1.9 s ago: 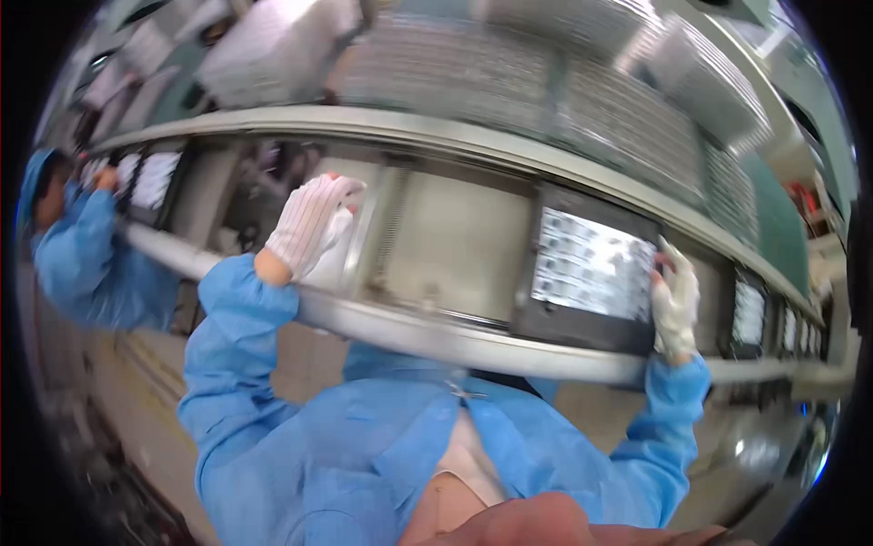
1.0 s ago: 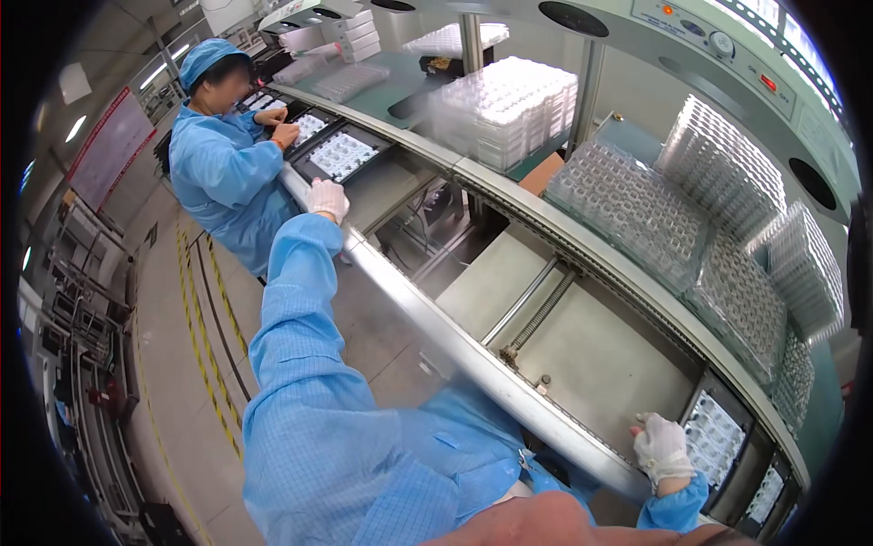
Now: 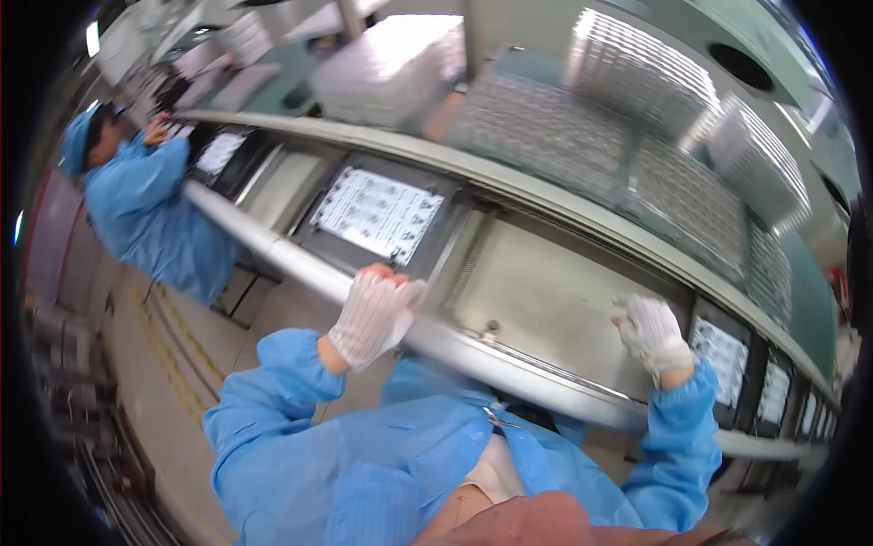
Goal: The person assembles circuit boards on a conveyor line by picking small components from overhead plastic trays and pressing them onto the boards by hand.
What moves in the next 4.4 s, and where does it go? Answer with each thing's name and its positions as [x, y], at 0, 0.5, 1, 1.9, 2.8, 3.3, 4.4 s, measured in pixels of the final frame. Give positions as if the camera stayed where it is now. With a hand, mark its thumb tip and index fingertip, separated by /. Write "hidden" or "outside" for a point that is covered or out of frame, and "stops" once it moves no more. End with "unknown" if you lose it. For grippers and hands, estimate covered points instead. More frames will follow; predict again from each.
black carrier with white circuit boards: [377, 216] [488, 267] stops
left hand: [409, 307]/[420, 289] [503, 375]/[529, 362] [527, 115]/[552, 107] [454, 204]/[480, 202] [440, 210]/[476, 206] [451, 209]/[476, 208] [461, 240]/[489, 233]
right hand: [616, 321]/[619, 304] [680, 209]/[680, 187] [670, 213]/[669, 184] [600, 260]/[608, 234] [584, 265]/[592, 234] [578, 266]/[586, 238] [569, 255]/[578, 226]

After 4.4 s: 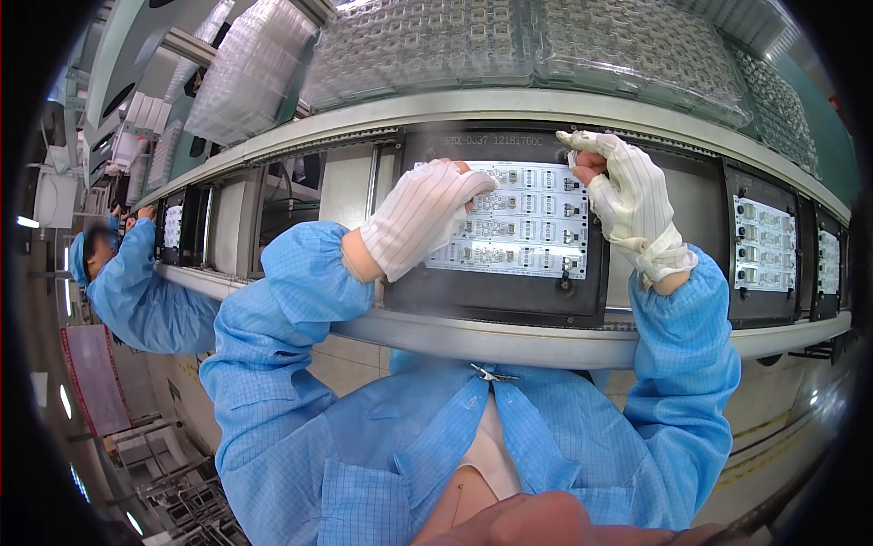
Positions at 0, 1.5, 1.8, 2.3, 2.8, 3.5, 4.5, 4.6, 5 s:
left hand: [463, 206]/[487, 186] [464, 213]/[459, 207] [454, 210]/[464, 194] [496, 207]/[511, 181] [507, 201]/[525, 172] [495, 130]/[506, 111] [493, 213]/[513, 197] [491, 214]/[512, 197] [479, 210]/[500, 197]
right hand: [580, 171]/[574, 138] [558, 177]/[543, 150] [561, 173]/[548, 147] [609, 192]/[585, 152] [663, 209]/[628, 173] [633, 220]/[618, 199] [643, 57]/[621, 25] [642, 60]/[619, 27] [629, 132]/[608, 92]

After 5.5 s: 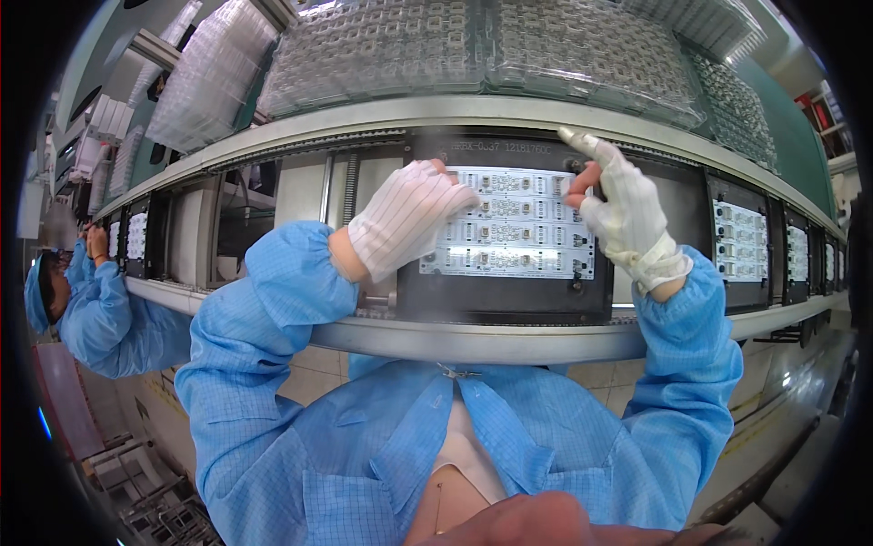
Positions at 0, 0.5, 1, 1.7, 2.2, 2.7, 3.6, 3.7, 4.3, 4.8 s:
left hand: [453, 210]/[473, 202] [458, 205]/[471, 180] [457, 201]/[473, 176] [454, 30]/[461, 23] [476, 142]/[510, 108] [472, 223]/[504, 201] [393, 237]/[414, 208] [396, 240]/[416, 211] [410, 250]/[436, 235] [437, 214]/[456, 187]
right hand: [583, 197]/[568, 135] [597, 215]/[566, 177] [622, 227]/[587, 186] [622, 149]/[604, 119] [584, 28]/[565, 3] [596, 82]/[575, 34] [556, 132]/[567, 99] [560, 135]/[573, 104] [568, 149]/[581, 111] [589, 236]/[559, 188]

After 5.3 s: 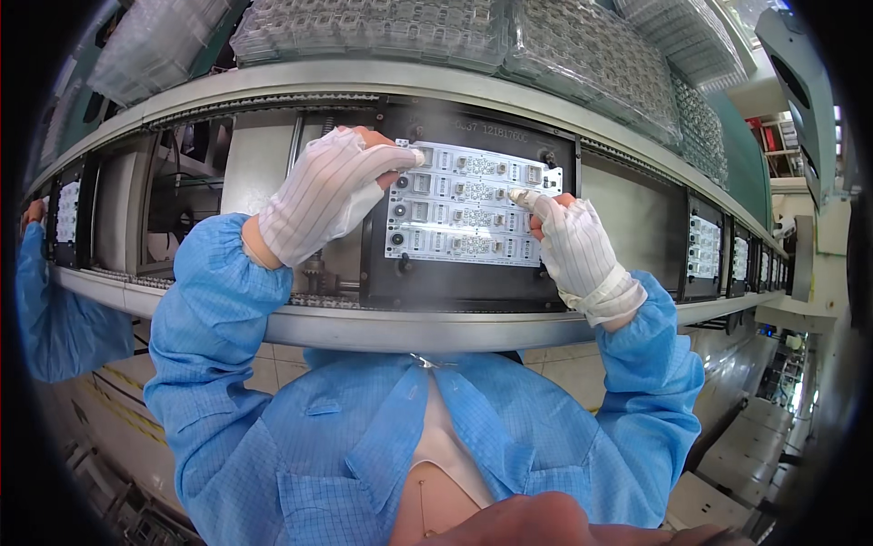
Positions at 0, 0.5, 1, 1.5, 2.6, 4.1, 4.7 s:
black carrier with white circuit boards: [472, 205] [472, 205] [472, 205] [472, 205] [472, 205] [472, 205] [441, 207]
left hand: [386, 175]/[409, 155] [379, 181]/[409, 157] [418, 4]/[422, 2] [391, 49]/[423, 29] [377, 224]/[400, 213] [370, 253]/[400, 246] [339, 239]/[349, 235]
right hand: [550, 232]/[516, 196] [543, 237]/[512, 208] [557, 164]/[537, 135] [542, 24]/outside [542, 160]/[545, 124] [554, 269]/[530, 234] [552, 218]/[536, 192]

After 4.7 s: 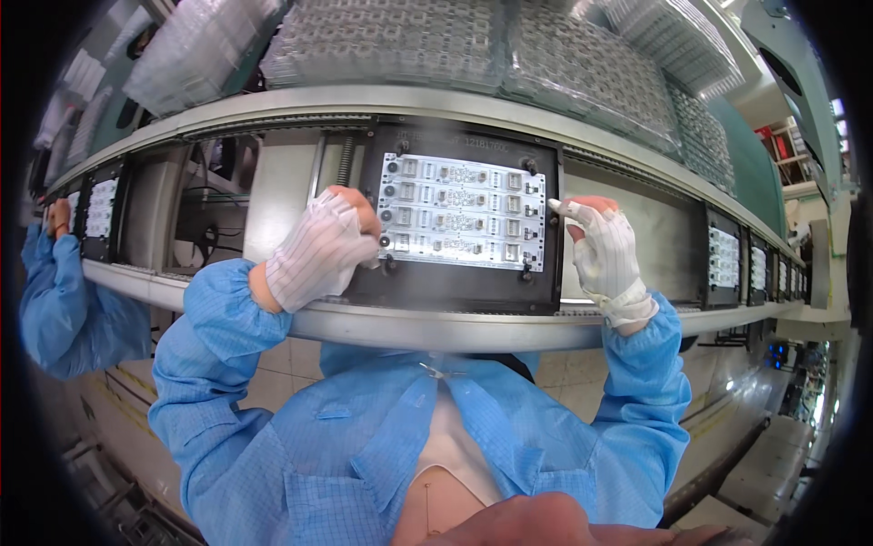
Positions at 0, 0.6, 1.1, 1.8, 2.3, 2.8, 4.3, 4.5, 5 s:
left hand: [364, 254]/[374, 250] [428, 186]/[458, 169] [444, 199]/[469, 188] [446, 239]/[466, 228] [443, 231]/[468, 219] [419, 205]/[449, 201] [432, 179]/[454, 160] [428, 181]/[452, 161] [470, 203]/[475, 179]
right hand: [575, 233]/[558, 206] [528, 203]/[502, 173] [536, 211]/[519, 188] [547, 245]/[528, 208] [572, 229]/[554, 198] [554, 121]/[521, 89] [526, 149]/[480, 105] [503, 145]/[458, 109] [539, 98]/[495, 52]

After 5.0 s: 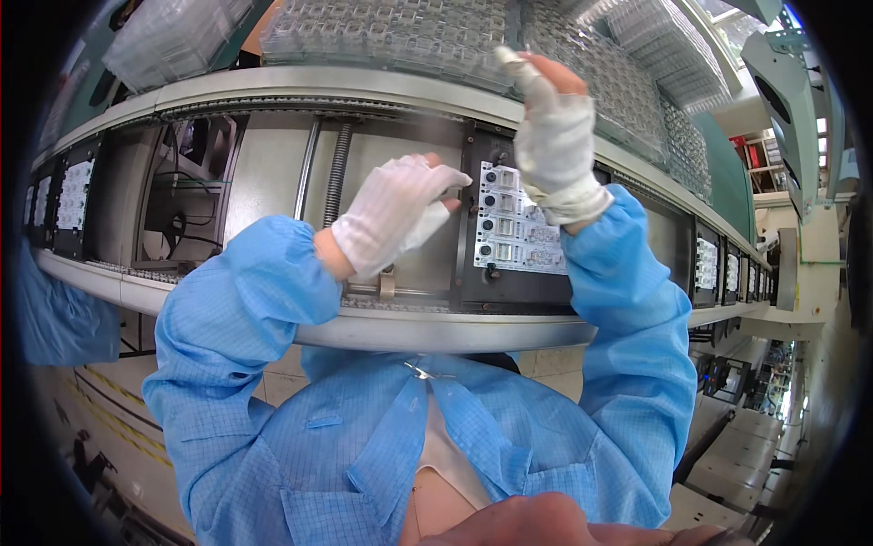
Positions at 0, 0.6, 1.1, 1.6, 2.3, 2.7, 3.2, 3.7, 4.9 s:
black carrier with white circuit boards: [533, 222] [523, 219] [525, 221] [534, 221] [520, 228] [507, 226] [588, 226] [627, 246] [627, 246]
black carrier with white circuit boards: [74, 195] [74, 195] [74, 195] [74, 195] [74, 195] [74, 195] [74, 195] [74, 195] [102, 191]
left hand: [451, 205]/[458, 182] [453, 209]/[454, 198] [449, 212]/[459, 198] [454, 212]/[473, 196] [416, 206]/[439, 178] [396, 209]/[414, 179] [500, 235]/[526, 188] [245, 146]/[246, 142] [145, 259]/[150, 238]
right hand: [531, 108]/[498, 59] [558, 235]/[563, 192] [550, 244]/[547, 202] [568, 243]/[549, 202] [598, 241]/[611, 207] [581, 234]/[590, 206] [535, 276]/[526, 262] [571, 242]/[566, 231] [463, 50]/[450, 25]

